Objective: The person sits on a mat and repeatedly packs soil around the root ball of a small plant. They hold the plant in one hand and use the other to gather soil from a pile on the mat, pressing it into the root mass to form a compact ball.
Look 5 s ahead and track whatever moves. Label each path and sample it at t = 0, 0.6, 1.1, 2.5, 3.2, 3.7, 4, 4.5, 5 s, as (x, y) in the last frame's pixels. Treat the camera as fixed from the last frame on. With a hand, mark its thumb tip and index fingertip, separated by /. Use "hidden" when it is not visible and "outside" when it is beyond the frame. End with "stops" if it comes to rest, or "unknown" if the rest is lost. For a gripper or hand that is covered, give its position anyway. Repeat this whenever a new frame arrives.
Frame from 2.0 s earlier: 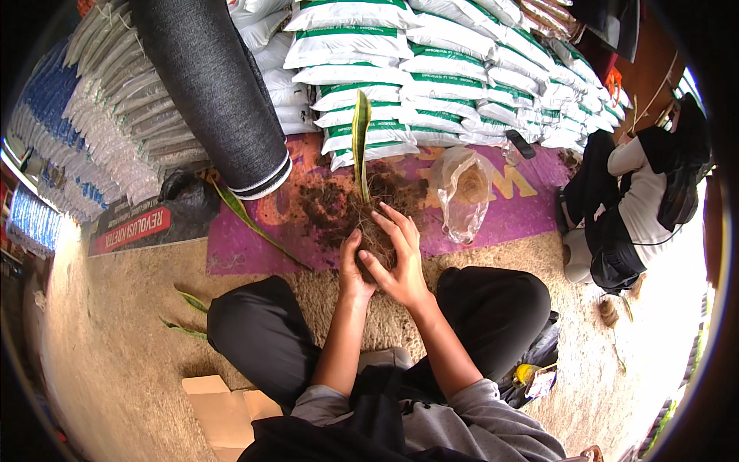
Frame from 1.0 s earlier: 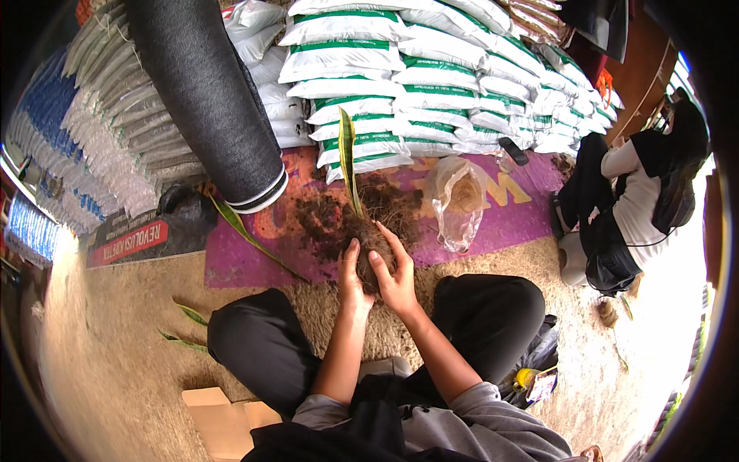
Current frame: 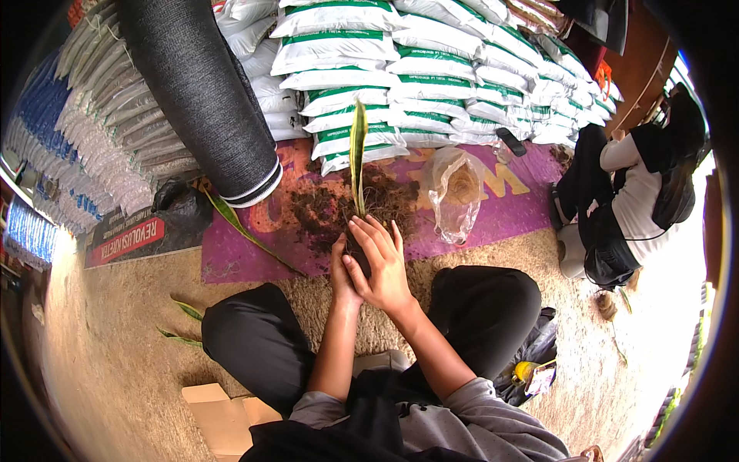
left hand: (333, 236)/(355, 227) (338, 232)/(355, 216) (348, 232)/(352, 219) (328, 232)/(348, 220) (343, 234)/(357, 224) (345, 237)/(359, 225) (339, 235)/(356, 223) (326, 234)/(347, 224) (331, 234)/(350, 225)
right hand: (347, 259)/(354, 223) (372, 237)/(389, 208) (356, 254)/(371, 216) (352, 252)/(361, 217) (344, 260)/(359, 213) (341, 263)/(357, 226) (350, 259)/(362, 218) (336, 274)/(353, 225) (334, 279)/(358, 225)

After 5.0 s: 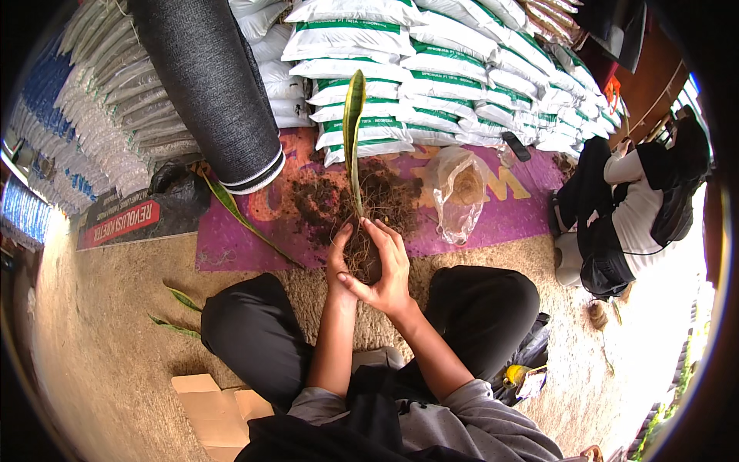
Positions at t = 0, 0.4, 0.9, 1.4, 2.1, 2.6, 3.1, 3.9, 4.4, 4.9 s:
snake plant with soil and fiber root ball: (363, 246) (358, 241) (356, 239) (357, 236) (356, 236) (353, 235) (353, 236) (359, 240) (367, 241) (373, 236)
left hand: (338, 228)/(358, 219) (336, 226)/(352, 217) (321, 222)/(343, 211) (324, 220)/(347, 209) (346, 223)/(349, 214) (322, 226)/(345, 211) (322, 227)/(343, 214) (330, 228)/(352, 215) (338, 237)/(355, 217) (343, 230)/(359, 215)
right hand: (340, 274)/(369, 220) (352, 258)/(361, 220) (348, 265)/(363, 212) (350, 263)/(375, 208) (356, 258)/(373, 209) unknown

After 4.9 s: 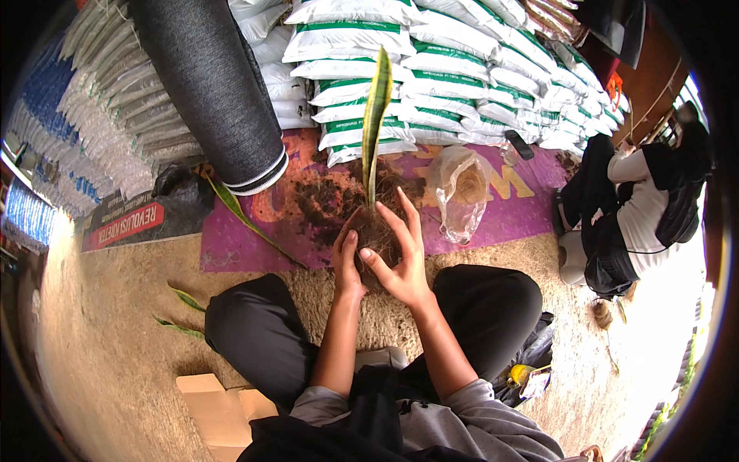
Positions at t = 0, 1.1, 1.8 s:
right hand: (363, 250)/(379, 207) (369, 246)/(395, 205) (362, 247)/(377, 206)

